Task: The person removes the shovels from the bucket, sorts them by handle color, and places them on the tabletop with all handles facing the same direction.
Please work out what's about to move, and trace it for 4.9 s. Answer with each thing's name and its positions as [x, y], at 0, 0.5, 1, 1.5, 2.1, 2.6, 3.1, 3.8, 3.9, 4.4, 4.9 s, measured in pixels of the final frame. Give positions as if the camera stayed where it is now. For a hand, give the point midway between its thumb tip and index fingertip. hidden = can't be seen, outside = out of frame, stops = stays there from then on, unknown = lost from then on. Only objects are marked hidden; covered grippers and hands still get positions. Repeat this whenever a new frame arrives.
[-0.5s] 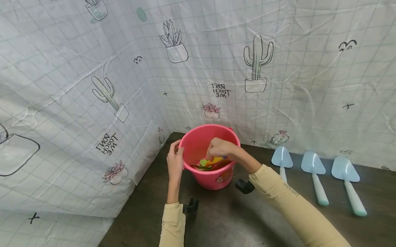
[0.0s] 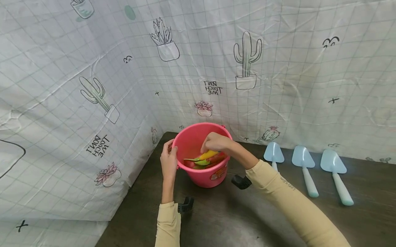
green shovel with yellow handle: [201, 158] [203, 152] [204, 150] [204, 150] [207, 146] [215, 142] [227, 136] [244, 136] [246, 137] [255, 142] [274, 153]
right hand: [210, 151] [212, 148] [214, 146] [214, 144] [216, 142] [223, 140] [235, 135] [253, 134] [255, 135] [264, 141] [282, 152]

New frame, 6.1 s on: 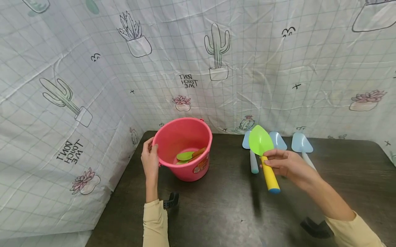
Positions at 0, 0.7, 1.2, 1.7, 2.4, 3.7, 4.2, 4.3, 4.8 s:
green shovel with yellow handle: [264, 159] [266, 176] [268, 196] [266, 204] [268, 204] [268, 211] [261, 219] [261, 219] [258, 222]
right hand: [269, 159] [271, 176] [273, 195] [272, 202] [273, 203] [272, 205] [268, 211] [268, 211] [263, 192]

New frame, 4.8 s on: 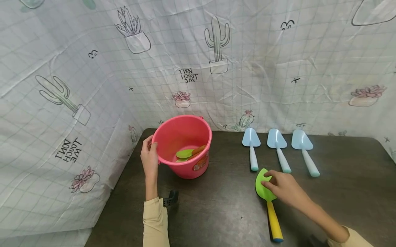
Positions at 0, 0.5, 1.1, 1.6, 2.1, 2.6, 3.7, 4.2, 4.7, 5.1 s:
right hand: [268, 180] [257, 168] [237, 157] [216, 143] [193, 137] [184, 142] [197, 153] unknown

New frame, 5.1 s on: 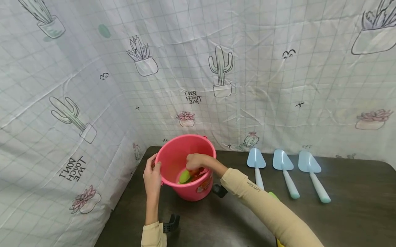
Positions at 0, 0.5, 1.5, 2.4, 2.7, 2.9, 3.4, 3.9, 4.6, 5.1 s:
green shovel with wooden handle: [191, 174] [187, 174] [186, 164] [210, 150] [218, 149] [222, 150] [240, 155] [262, 161] [290, 179] [300, 185]
right hand: [197, 169] [196, 168] [196, 161] [217, 149] [226, 147] [230, 149] [249, 156] [272, 164] [298, 181] [308, 186]

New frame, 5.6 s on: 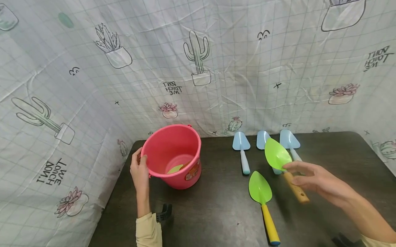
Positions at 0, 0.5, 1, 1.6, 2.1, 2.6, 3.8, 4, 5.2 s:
green shovel with wooden handle: [286, 172] [292, 179] [298, 189] [302, 198] [301, 202] [301, 204] [301, 208] [302, 209] [288, 205]
right hand: [293, 173] [299, 179] [304, 191] [309, 199] [310, 202] [308, 203] [309, 207] [309, 203] [287, 170]

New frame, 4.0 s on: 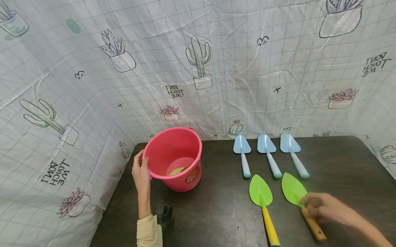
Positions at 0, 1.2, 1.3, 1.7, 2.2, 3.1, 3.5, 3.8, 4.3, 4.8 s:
green shovel with wooden handle: [303, 208] [290, 200] stops
right hand: [310, 206] [288, 172] [284, 170] [268, 163] [251, 153] [223, 145] [212, 143] [205, 142] [190, 146] [182, 149]

